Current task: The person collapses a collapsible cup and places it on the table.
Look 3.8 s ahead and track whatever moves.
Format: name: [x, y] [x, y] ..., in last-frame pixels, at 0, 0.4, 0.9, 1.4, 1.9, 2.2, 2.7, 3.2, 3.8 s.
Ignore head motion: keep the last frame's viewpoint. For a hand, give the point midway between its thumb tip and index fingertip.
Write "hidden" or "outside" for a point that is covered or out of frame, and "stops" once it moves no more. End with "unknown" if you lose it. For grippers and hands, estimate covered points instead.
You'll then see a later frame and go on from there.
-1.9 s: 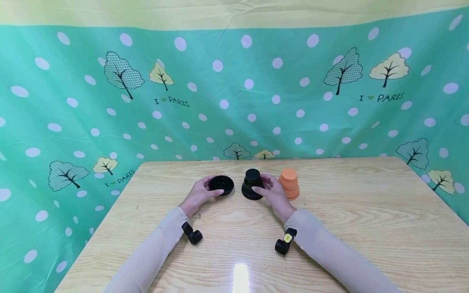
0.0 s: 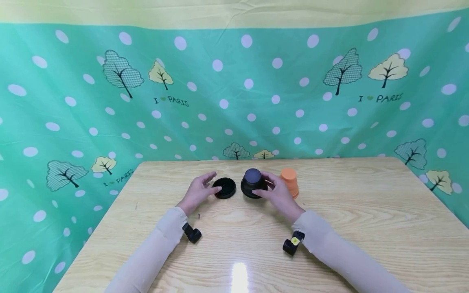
black collapsible cup: [254, 184] [257, 185] [253, 188] [253, 191] [252, 193] [253, 194] stops
left hand: [215, 181] [221, 174] [239, 176] [245, 181] [244, 184] [244, 184] [247, 186] stops
right hand: [253, 183] [255, 184] [251, 189] [252, 191] [254, 192] [259, 188] [261, 182] [259, 184] [258, 185]

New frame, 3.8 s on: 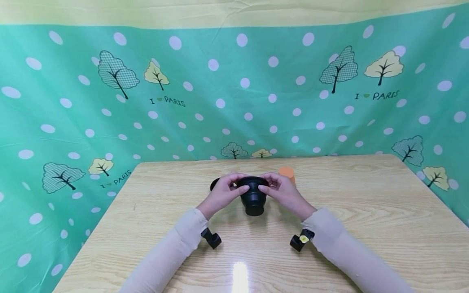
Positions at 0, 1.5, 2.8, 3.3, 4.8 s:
black collapsible cup: [253, 195] [257, 188] [255, 184] [257, 195] [260, 186]
left hand: [248, 184] [246, 173] [247, 174] [253, 183] [252, 173]
right hand: [255, 184] [260, 179] [261, 178] [257, 185] [263, 178]

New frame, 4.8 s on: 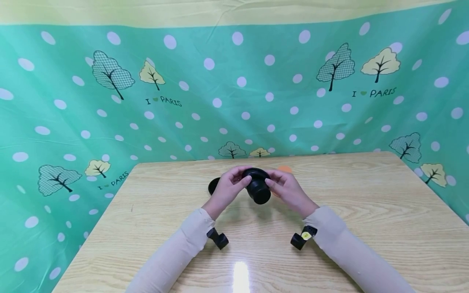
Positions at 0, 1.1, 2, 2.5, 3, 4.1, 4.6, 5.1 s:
black collapsible cup: [257, 186] [255, 192] [260, 211] [260, 207] [261, 189] [257, 189] [257, 195] [259, 187]
left hand: [249, 173] [252, 178] [252, 184] [250, 184] [246, 173] [253, 179] [257, 183] [251, 174]
right hand: [260, 177] [258, 183] [254, 202] [256, 201] [263, 181] [261, 182] [256, 192] [261, 185]

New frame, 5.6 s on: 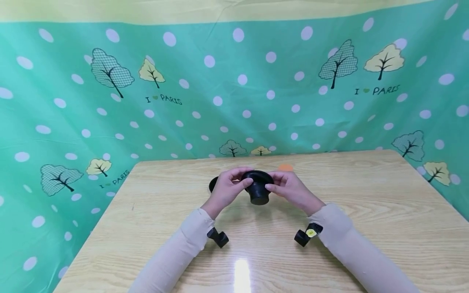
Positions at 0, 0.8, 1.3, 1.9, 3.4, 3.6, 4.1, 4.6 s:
left hand: [251, 175] [250, 182] [252, 191] [247, 189] [251, 186] [252, 188] [251, 192] [252, 192]

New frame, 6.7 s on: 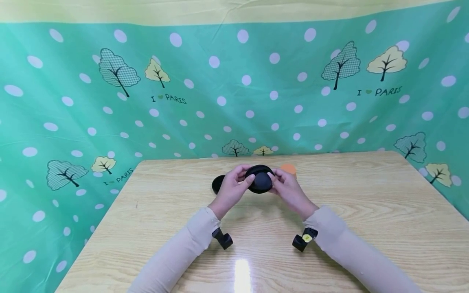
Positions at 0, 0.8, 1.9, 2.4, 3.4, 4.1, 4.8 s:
black collapsible cup: [260, 179] [256, 189] [257, 182] [258, 190] [260, 180] [261, 193] [261, 182]
left hand: [253, 172] [254, 177] [251, 172] [256, 178] [253, 175] [258, 186] [255, 175]
right hand: [264, 175] [255, 188] [260, 181] [256, 186] [263, 177] [259, 190] [264, 181]

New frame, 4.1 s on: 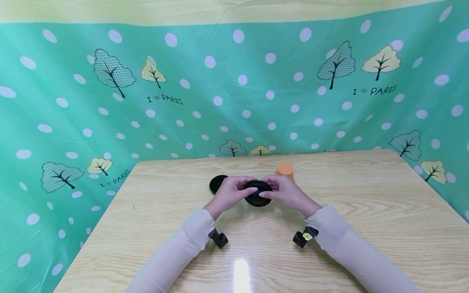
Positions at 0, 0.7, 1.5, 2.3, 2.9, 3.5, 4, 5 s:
black collapsible cup: [258, 193] [258, 182] [256, 183] [259, 187] [257, 187] [256, 187] [255, 185] [260, 182]
left hand: [255, 186] [252, 175] [250, 175] [251, 181] [250, 184] [249, 185] [250, 187] [250, 179]
right hand: [256, 190] [261, 180] [259, 182] [259, 186] [258, 186] [258, 183] stops

